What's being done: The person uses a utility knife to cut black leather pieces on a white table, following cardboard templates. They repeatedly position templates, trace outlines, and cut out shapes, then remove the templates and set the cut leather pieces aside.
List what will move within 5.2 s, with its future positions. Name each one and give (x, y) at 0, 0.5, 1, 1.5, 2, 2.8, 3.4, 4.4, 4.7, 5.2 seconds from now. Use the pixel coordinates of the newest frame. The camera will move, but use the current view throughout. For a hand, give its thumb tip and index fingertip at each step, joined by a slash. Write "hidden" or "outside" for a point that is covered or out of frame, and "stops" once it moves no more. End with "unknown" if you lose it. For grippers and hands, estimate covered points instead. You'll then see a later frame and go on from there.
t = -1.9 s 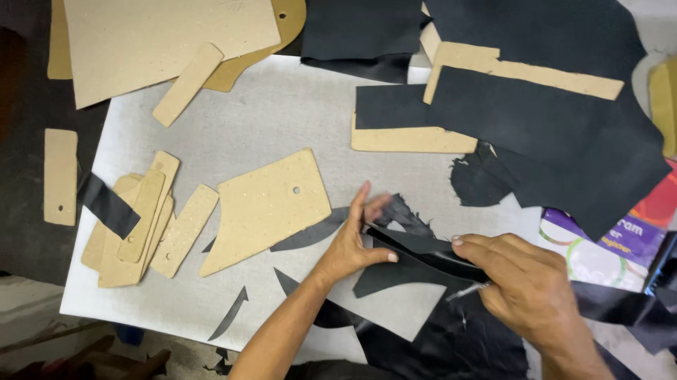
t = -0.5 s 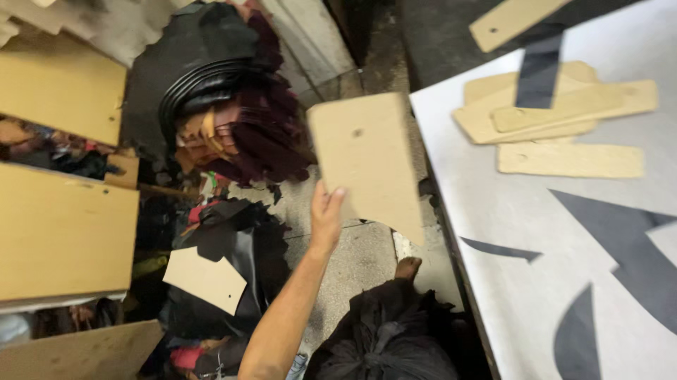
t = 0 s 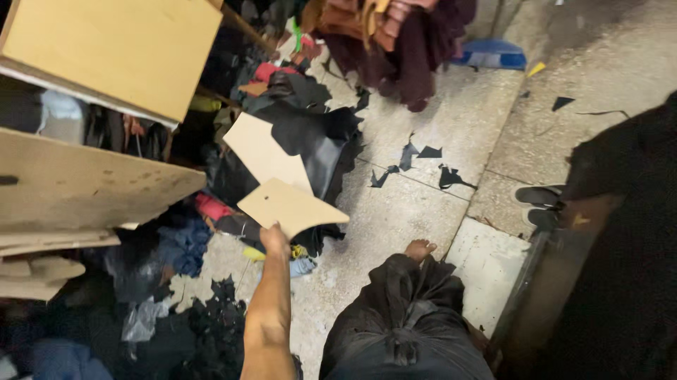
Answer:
curved pointed cardboard template: (288, 208) (280, 163) hidden hidden hidden hidden hidden hidden hidden hidden
left hand: (275, 212)/(273, 205) (411, 224)/(404, 201) (651, 313)/(668, 308) outside outside outside outside outside outside outside

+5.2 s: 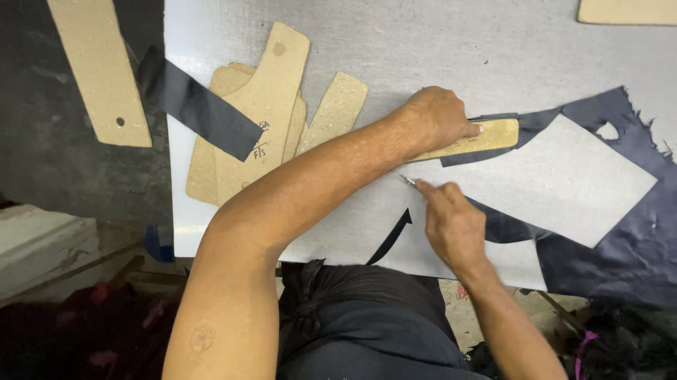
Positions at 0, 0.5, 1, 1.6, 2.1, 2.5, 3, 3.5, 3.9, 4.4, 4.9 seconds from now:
silver utility knife: (413, 183) (437, 161) (512, 189) (490, 195) (364, 163) (492, 156) (476, 172) (602, 308) (651, 273) (625, 293) (570, 236)
narrow dark tan template with writing: (460, 140) (460, 140) (464, 131) (329, 86) (163, 36) (152, 45) hidden hidden hidden hidden hidden
ragged black leather hide: (635, 248) (635, 248) (635, 248) (635, 248) (635, 248) (635, 248) (635, 248) (635, 248) (635, 248) (647, 259) outside
stack of cardboard templates: (249, 121) (249, 121) (249, 121) (249, 121) (249, 121) (243, 131) (124, 85) (155, 103) stops
narrow pale cardboard template: (333, 114) (333, 114) (333, 114) (333, 114) (333, 114) (329, 119) (214, 60) (205, 86) stops
rectangular black leather strip: (206, 109) (206, 109) (206, 109) (206, 109) (206, 109) (206, 109) (106, 87) hidden hidden hidden (109, 80)
narrow cut black leather strip: hidden hidden (497, 136) (357, 78) (177, 48) (117, 10) stops
thin curved leather sliver: (391, 237) (391, 237) (391, 237) (391, 237) (391, 237) (391, 237) (391, 237) (438, 260) hidden hidden hidden
small triangular leather offcuts: hidden hidden (369, 159) (369, 159) (359, 166) (470, 166) (474, 162) hidden hidden hidden hidden
left hand: (446, 137)/(469, 135) (435, 138)/(462, 130) (424, 138)/(434, 116) (332, 96)/(316, 94) (184, 40)/(154, 35) (322, 142)/(334, 112) (239, 113)/(242, 77) (422, 288)/(421, 255) (584, 188)/(593, 172) (604, 191)/(601, 174) outside/(570, 368)
right hand: (428, 197)/(419, 181) (433, 170)/(415, 157) (515, 189)/(514, 175) (491, 187)/(492, 182) (369, 169)/(380, 162) (492, 163)/(502, 153) (475, 188)/(484, 182) (588, 307)/(604, 300) (631, 273)/(667, 266) (617, 278)/(635, 285) outside

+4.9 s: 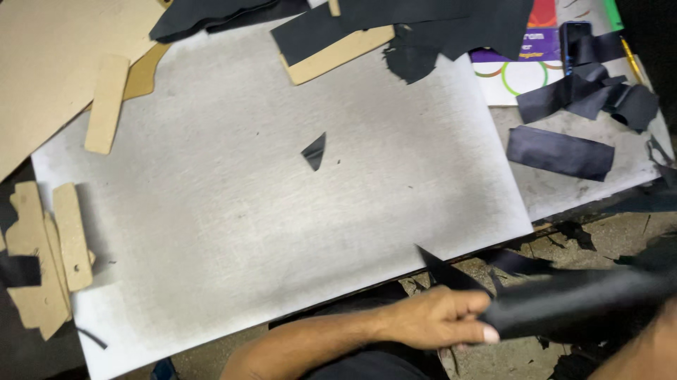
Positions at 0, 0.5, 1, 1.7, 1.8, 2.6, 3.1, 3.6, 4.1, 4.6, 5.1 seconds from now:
silver utility knife: (433, 213) (309, 188) (441, 142) (481, 126) (517, 153) (411, 214) (434, 212) (459, 193) (478, 163) (429, 199) (523, 160)
ragged black leather hide: (566, 301) (258, 235) (236, 258) (211, 257) (238, 251) (277, 233) stops
left hand: (482, 334)/(473, 329) (172, 307)/(173, 313) (104, 340)/(86, 340) (287, 236)/(255, 206) (312, 233)/(286, 200) (368, 226)/(356, 198) (415, 253)/(402, 211) stops
right hand: (646, 260)/(664, 250) (318, 185)/(307, 172) (431, 154)/(438, 137) (481, 142)/(493, 139) (511, 165)/(527, 161) (421, 211)/(425, 200) (430, 207)/(435, 203) (447, 192)/(450, 189) (482, 168)/(486, 170) (429, 190)/(434, 187) (511, 157)/(511, 155)

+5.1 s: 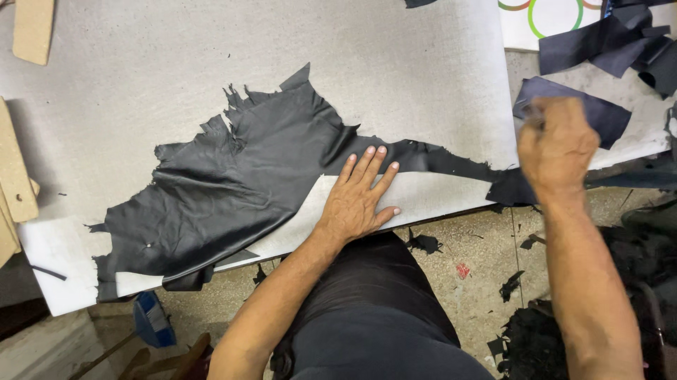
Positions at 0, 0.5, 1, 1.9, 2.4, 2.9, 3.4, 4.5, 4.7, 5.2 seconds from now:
silver utility knife: (532, 116) (473, 118) (486, 152) (457, 158) (486, 180) (323, 98) (297, 98) (442, 106) stops
ragged black leather hide: (249, 174) (249, 174) (251, 177) (288, 169) (280, 177) (299, 187) (293, 193) (232, 147) (242, 164) (242, 164)
left hand: (401, 209)/(394, 163) (401, 211)/(394, 163) (405, 213)/(397, 159) (274, 103)/(260, 103) (352, 176)/(328, 133) (221, 218)/(178, 200) (208, 221)/(192, 227) (174, 234)/(165, 220) (176, 254)/(172, 245) (274, 147)/(240, 111)
right hand: (520, 112)/(520, 109) (484, 123)/(485, 116) (469, 160)/(487, 173) (456, 161)/(466, 163) (484, 188)/(500, 197) (344, 104)/(349, 83) (327, 103)/(336, 80) (418, 139)/(440, 143) (391, 171)/(409, 177) (388, 186)/(405, 180)

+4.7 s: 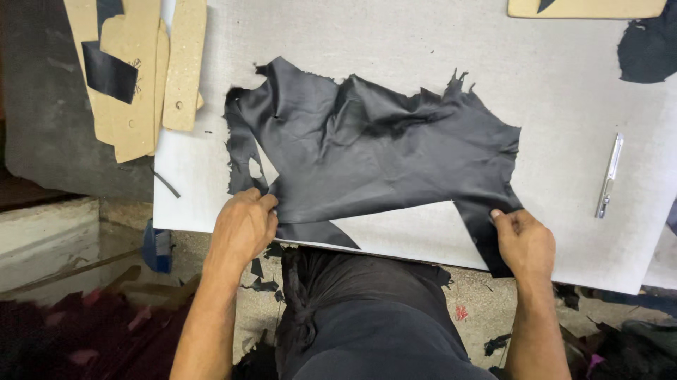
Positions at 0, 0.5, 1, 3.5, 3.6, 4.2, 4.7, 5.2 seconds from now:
ragged black leather hide: (376, 153) (380, 154) (375, 151) (377, 138) stops
wide notched cardboard template: hidden hidden hidden hidden (671, 147) (417, 180) (386, 178) (380, 181)
left hand: (275, 211)/(273, 201) (410, 149)/(398, 103) (493, 213)/(479, 158) (404, 252)/(416, 237) (359, 254)/(371, 240) (170, 231)/(177, 221) (305, 226)/(305, 209) (296, 224)/(299, 212)
right hand: (497, 213)/(507, 224) (494, 228)/(509, 227) (518, 152)/(527, 158) unknown

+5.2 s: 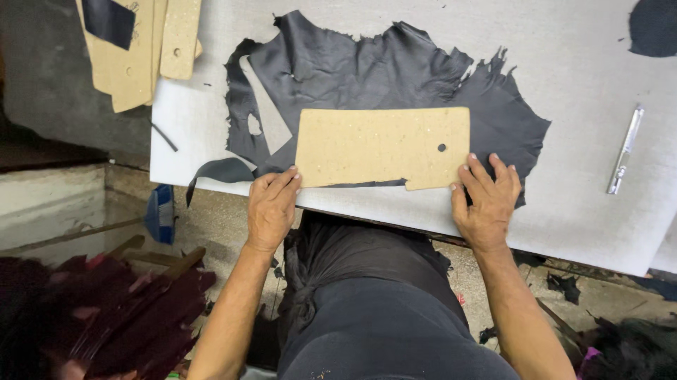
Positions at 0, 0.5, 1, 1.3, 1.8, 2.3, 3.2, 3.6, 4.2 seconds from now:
silver utility knife: (625, 149) (625, 149) (625, 149) (625, 149) (625, 149) (625, 149) (638, 131) (623, 69) (291, 137)
left hand: (296, 188)/(299, 175) (294, 189)/(297, 176) (295, 190)/(298, 175) (294, 191)/(297, 172) (291, 189)/(296, 175) (287, 186)/(291, 175) (328, 197)/(330, 183) (392, 170)/(364, 129) (401, 171)/(378, 139)
right hand: (456, 188)/(462, 171) (451, 198)/(458, 180) (457, 198)/(461, 184) (462, 196)/(465, 184) (454, 199)/(459, 181) (445, 195)/(449, 178) (622, 142)/(647, 127) (597, 91)/(602, 83) (328, 151)/(303, 149)

